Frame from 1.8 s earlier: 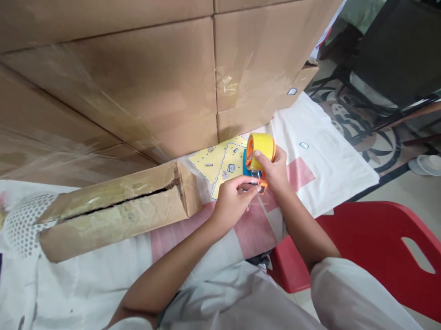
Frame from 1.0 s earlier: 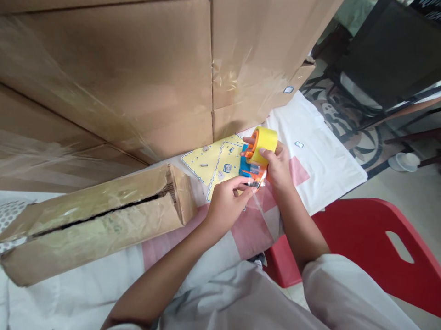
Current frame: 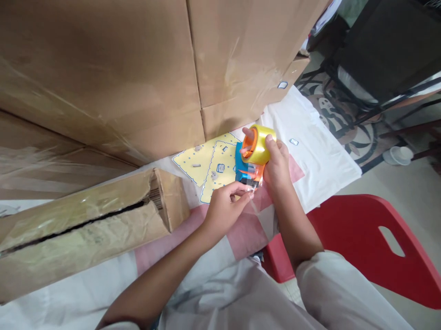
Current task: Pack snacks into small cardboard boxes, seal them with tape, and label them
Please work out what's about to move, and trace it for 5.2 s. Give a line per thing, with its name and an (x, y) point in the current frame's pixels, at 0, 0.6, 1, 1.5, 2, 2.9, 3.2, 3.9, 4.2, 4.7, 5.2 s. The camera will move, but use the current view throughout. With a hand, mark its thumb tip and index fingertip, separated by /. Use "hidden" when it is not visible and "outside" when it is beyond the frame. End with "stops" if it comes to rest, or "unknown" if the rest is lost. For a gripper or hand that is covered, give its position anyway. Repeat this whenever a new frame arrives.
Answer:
orange and blue tape dispenser with yellow roll: (255, 154) (262, 148) (257, 148) (260, 152) (262, 156) (251, 167) (251, 167) (249, 169) (263, 164) (272, 149) (267, 144)
strip of clear tape: hidden (242, 181) (238, 180) (244, 182) (247, 187) hidden hidden hidden (246, 192) (243, 192) (230, 236)
left hand: (252, 194)/(252, 194) (243, 196)/(241, 187) (236, 187)/(234, 190) (240, 194)/(237, 198) (246, 198)/(241, 202) (247, 197)/(253, 199) (249, 198)/(255, 198) (250, 202)/(254, 203) (249, 206)/(253, 210) (247, 192)/(250, 181) (232, 239)/(210, 192)
right hand: (273, 133)/(247, 134) (274, 133)/(265, 123) (265, 143)/(262, 123) unknown

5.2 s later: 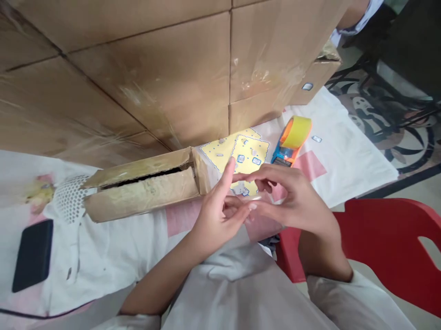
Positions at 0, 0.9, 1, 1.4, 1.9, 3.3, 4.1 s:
small taped cardboard box: (145, 185) (142, 188) (142, 188) (164, 185) (170, 182) (164, 185) (168, 180)
strip of clear tape: (249, 197) (103, 214) (83, 217) (98, 207) (8, 249) (109, 199) (110, 191)
left hand: (250, 204)/(236, 162) (73, 190)/(97, 173) (73, 190)/(97, 173) (101, 188)/(116, 180) (97, 186)/(118, 178) (102, 205)/(88, 164) (114, 214)/(93, 164)
right hand: (251, 199)/(252, 189) (127, 200)/(131, 219) (116, 207)/(118, 229) (92, 191)/(103, 195) outside/(14, 228) (94, 190)/(109, 176) (104, 197)/(125, 179)

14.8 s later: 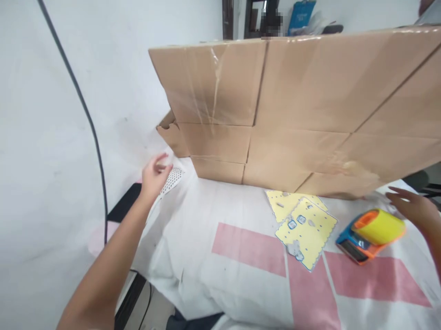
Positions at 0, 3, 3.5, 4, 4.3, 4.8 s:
small cardboard box with notched flaps: (174, 138) (227, 211) (224, 233) (225, 220) (223, 212) (226, 211)
red rice cracker snack bag: hidden (202, 119) (214, 166) (233, 195) (242, 208) (230, 197)
left hand: (173, 165)/(168, 154) (177, 161)/(163, 161) (165, 181)/(150, 170) unknown
right hand: (378, 184)/(381, 192) (261, 237)/(279, 226) (254, 239)/(254, 214) (252, 218)/(260, 177) (258, 213)/(271, 170) (292, 181)/(295, 183)

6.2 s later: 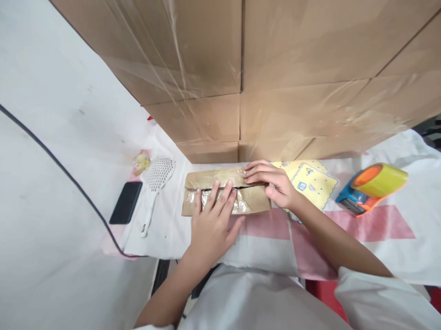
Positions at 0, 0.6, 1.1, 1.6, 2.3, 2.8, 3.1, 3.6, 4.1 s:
orange and blue tape dispenser with yellow roll: (371, 188) (371, 188) (371, 188) (361, 187) (342, 184) (347, 181) (352, 179) (350, 182) hidden
small cardboard box with notched flaps: (226, 192) (225, 193) (223, 193) (213, 183) (211, 175) stops
strip of clear tape: hidden hidden hidden hidden hidden (329, 210) (329, 207) (314, 213) (332, 225)
left hand: (240, 215)/(240, 189) (255, 213)/(253, 189) (252, 211)/(252, 189) (242, 199)/(242, 175) (324, 194)/(318, 197) (334, 209)/(330, 212) (334, 215)/(323, 218) (325, 210)/(319, 211) (340, 219)/(346, 223)
right hand: (261, 192)/(245, 184) (252, 187)/(240, 166) (414, 196)/(436, 192) unknown

